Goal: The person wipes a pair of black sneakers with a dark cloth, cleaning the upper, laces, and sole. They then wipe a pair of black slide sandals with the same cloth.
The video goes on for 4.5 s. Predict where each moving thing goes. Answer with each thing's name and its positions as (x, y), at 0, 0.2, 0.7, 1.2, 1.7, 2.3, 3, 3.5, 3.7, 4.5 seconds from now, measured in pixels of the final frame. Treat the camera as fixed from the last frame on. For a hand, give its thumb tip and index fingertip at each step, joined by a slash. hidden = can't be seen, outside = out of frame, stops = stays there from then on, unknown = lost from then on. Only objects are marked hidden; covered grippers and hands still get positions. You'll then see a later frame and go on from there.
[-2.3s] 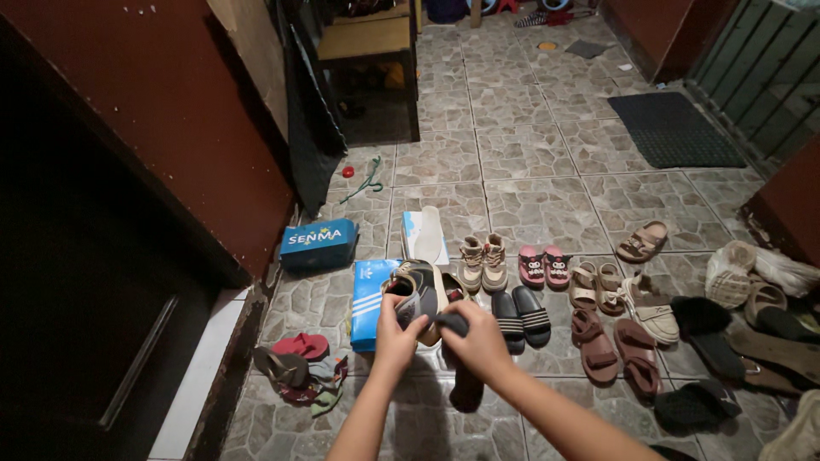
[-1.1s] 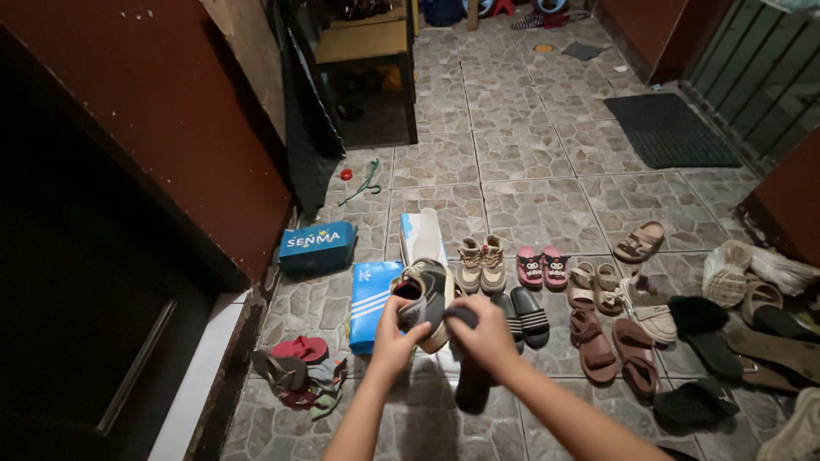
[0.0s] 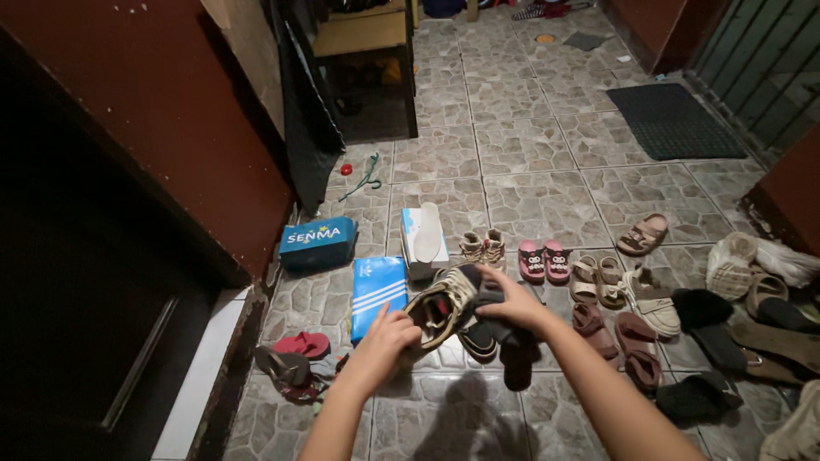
black sneaker with cream laces: (443, 306) (450, 307) (423, 313) (376, 295) (378, 287) (385, 283) (354, 300) stops
black sneaker with cream laces: (477, 338) (477, 338) (477, 338) (477, 338) (477, 338) (477, 338) (477, 338) (466, 276) (462, 282) (431, 308)
dark cloth: (511, 339) (513, 337) (507, 351) (443, 350) (436, 353) (447, 360) (491, 367) (478, 363) (480, 363) (529, 358)
left hand: (407, 348)/(413, 343) (402, 344)/(410, 339) (363, 329)/(370, 322) (382, 339)/(369, 301) (392, 346)/(382, 307) (399, 334)/(394, 304) (446, 340)/(453, 313) (451, 341)/(449, 312) (449, 341)/(448, 315) (434, 314)/(406, 283)
right hand: (480, 314)/(478, 266) (494, 294)/(510, 256) (482, 301)/(483, 300) (436, 301)/(437, 305) (435, 307)/(432, 315) (440, 315)/(443, 315) (489, 321)/(489, 330) (484, 321)/(480, 329) (489, 319)/(487, 326) (509, 310)/(506, 313)

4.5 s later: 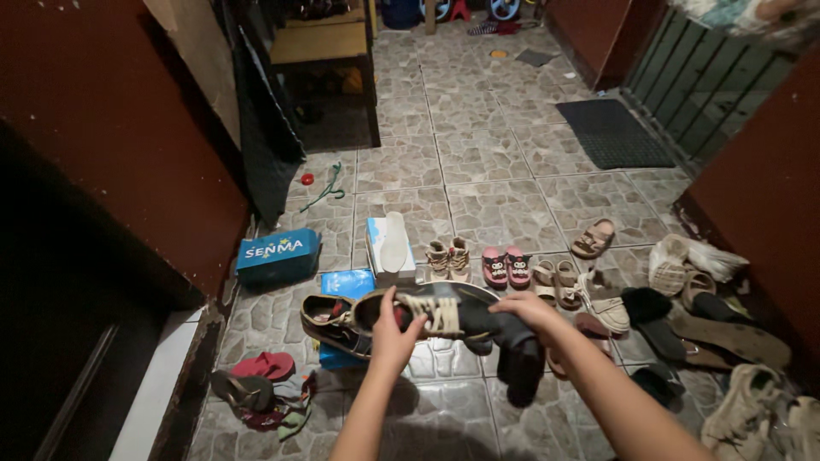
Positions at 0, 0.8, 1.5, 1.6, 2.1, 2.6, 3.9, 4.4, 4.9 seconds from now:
black sneaker with cream laces: (433, 314) (406, 320) (415, 322) (416, 322) (422, 317) (431, 312) (429, 300) (426, 301) (439, 310)
dark cloth: (518, 356) (477, 348) (494, 315) (506, 314) (478, 335) (493, 324) (495, 324) (485, 329) (515, 284)
left hand: (423, 318)/(392, 287) (409, 316)/(403, 301) (409, 316)/(402, 302) (409, 316)/(398, 301) (418, 310)/(419, 290) (406, 341)/(401, 278) (411, 320)/(417, 304) (415, 323)/(421, 304) (427, 332)/(431, 317)
right hand: (496, 309)/(493, 312) (458, 302)/(456, 284) (490, 289)/(485, 271) (494, 281)/(491, 264) (461, 308)/(457, 301) (483, 299)/(481, 296) (488, 289)/(478, 271) (478, 294)/(475, 275) (509, 260)/(511, 239)

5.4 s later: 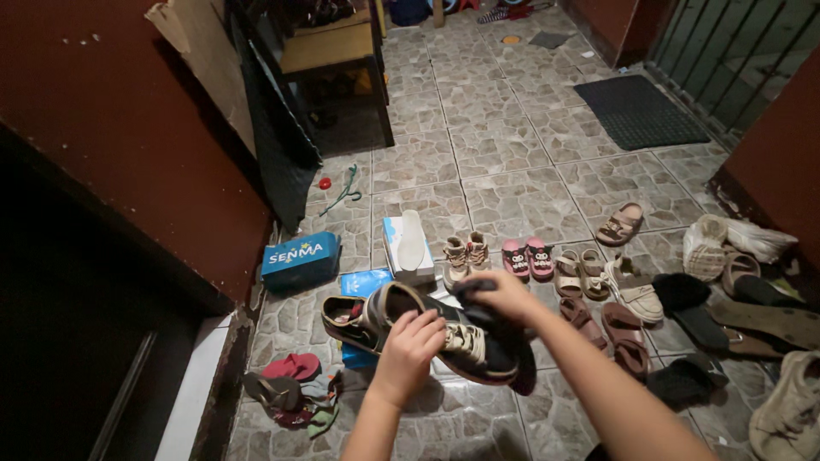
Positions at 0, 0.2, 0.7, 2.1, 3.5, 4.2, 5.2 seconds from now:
black sneaker with cream laces: (442, 334) (438, 330) (418, 318) (409, 291) (395, 297) (397, 299) (411, 303)
dark cloth: (502, 330) (491, 319) (472, 332) (451, 301) (447, 356) (447, 347) (453, 303)
left hand: (437, 344)/(443, 331) (429, 337)/(437, 330) (391, 306)/(379, 269) (403, 297)/(381, 271) (377, 297)/(369, 284) (379, 302)/(377, 290) (382, 303)/(396, 295)
right hand: (471, 298)/(461, 284) (474, 291)/(459, 285) (446, 316)/(438, 309) (435, 292)/(427, 264) (442, 324)/(422, 303) (437, 317)/(421, 300) (452, 286)/(442, 269)

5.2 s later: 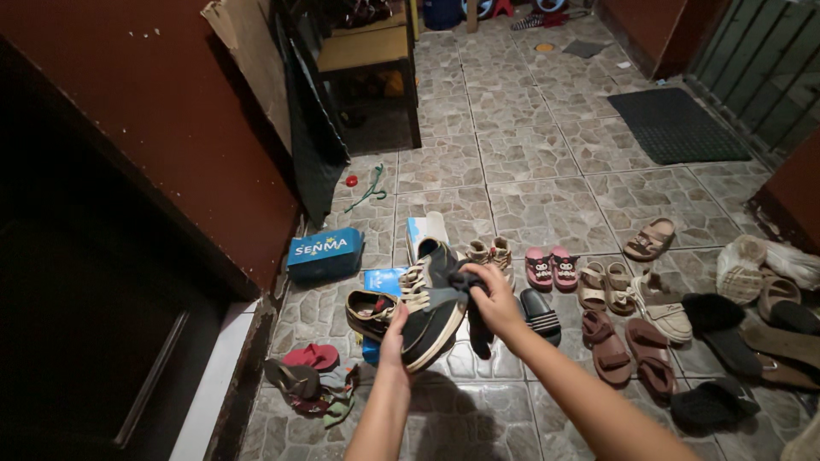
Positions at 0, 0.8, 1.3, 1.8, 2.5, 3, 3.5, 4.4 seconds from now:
black sneaker with cream laces: (430, 305) (436, 306) (434, 326) (446, 333) (451, 338) (441, 320) (430, 319) (451, 328)
dark cloth: (474, 307) (479, 311) (469, 318) (480, 285) (489, 289) (497, 333) (488, 333) (504, 289)
left hand: (403, 303)/(416, 295) (407, 307)/(427, 300) (434, 311)/(400, 276) (440, 323)/(421, 291) (445, 332)/(427, 292) (441, 345)/(452, 308) (447, 343)/(458, 302) (428, 346)/(432, 318)
right hand: (473, 290)/(464, 272) (473, 274)/(480, 263) (455, 295)/(461, 277) (469, 273)/(475, 257) (481, 270)/(488, 258) (498, 271)/(487, 271) (488, 299)/(484, 266) (496, 290)/(490, 254)

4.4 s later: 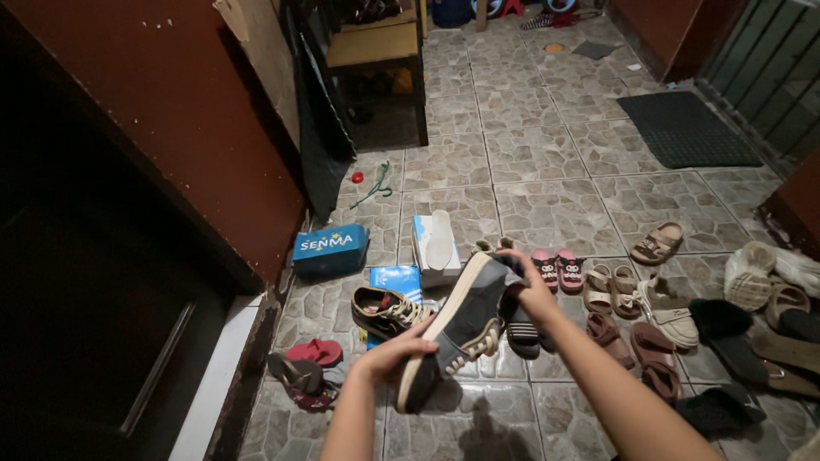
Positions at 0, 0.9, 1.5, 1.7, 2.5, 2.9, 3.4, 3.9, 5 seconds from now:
black sneaker with cream laces: (456, 328) (454, 327) (461, 322) (465, 327) (462, 337) (459, 329) (468, 336) (461, 312) (441, 315)
dark cloth: (511, 289) (497, 311) (493, 299) (512, 287) (499, 305) (474, 321) (513, 311) (516, 312) (464, 320)
left hand: (433, 345)/(437, 317) (445, 347)/(441, 314) (448, 342)/(445, 315) (450, 347)/(451, 319) (456, 345)/(452, 323) (449, 340)/(445, 322) (453, 345)/(453, 326) (449, 331)/(438, 307) (443, 328)/(423, 302)
right hand: (502, 291)/(497, 254) (498, 298)/(479, 284) (507, 298)/(484, 284) (520, 285)/(496, 267) (498, 295)/(479, 284) (479, 321)/(459, 309) (512, 294)/(493, 277) (504, 276)/(498, 250) (459, 321)/(451, 299)

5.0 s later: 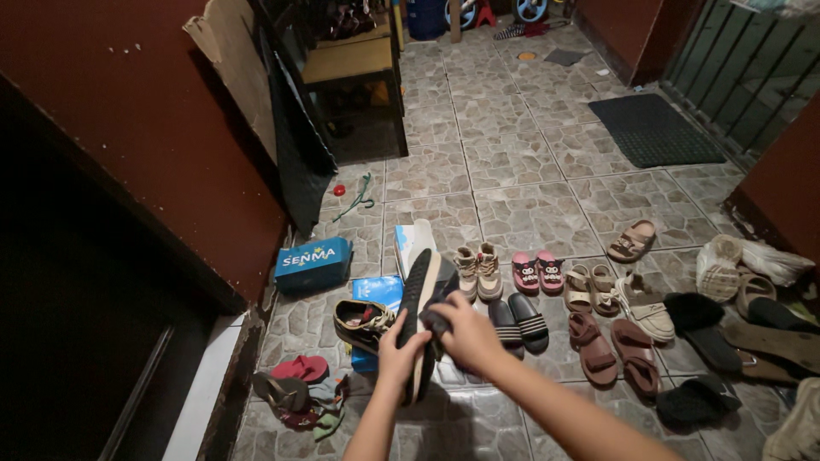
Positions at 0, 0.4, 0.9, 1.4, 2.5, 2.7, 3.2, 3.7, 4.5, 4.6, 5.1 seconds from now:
black sneaker with cream laces: (424, 323) (428, 323) (429, 325) (428, 323) (385, 303) (391, 308) (387, 302) (398, 306) (419, 315) (413, 318) (422, 317)
dark cloth: (446, 327) (440, 318) (454, 361) (455, 354) (426, 375) (454, 384) (457, 359) (429, 327) (450, 311) (436, 311) (463, 326)
left hand: (427, 335)/(406, 311) (432, 338)/(414, 311) (430, 340)/(413, 317) (430, 339)/(409, 315) (376, 307)/(398, 312) (379, 307)/(399, 306) (370, 305)/(397, 305) (384, 307)/(411, 304) (406, 313)/(415, 313) (402, 314)/(412, 314) (409, 315)/(415, 312)
right hand: (441, 327)/(432, 307) (441, 313)/(434, 294) (437, 334)/(430, 318) (437, 325)/(431, 310) (426, 379)/(406, 361) (429, 343)/(415, 327) (444, 322)/(428, 305) (426, 325)/(411, 306) (443, 311)/(428, 283) (439, 322)/(425, 298) (450, 302)/(441, 276)

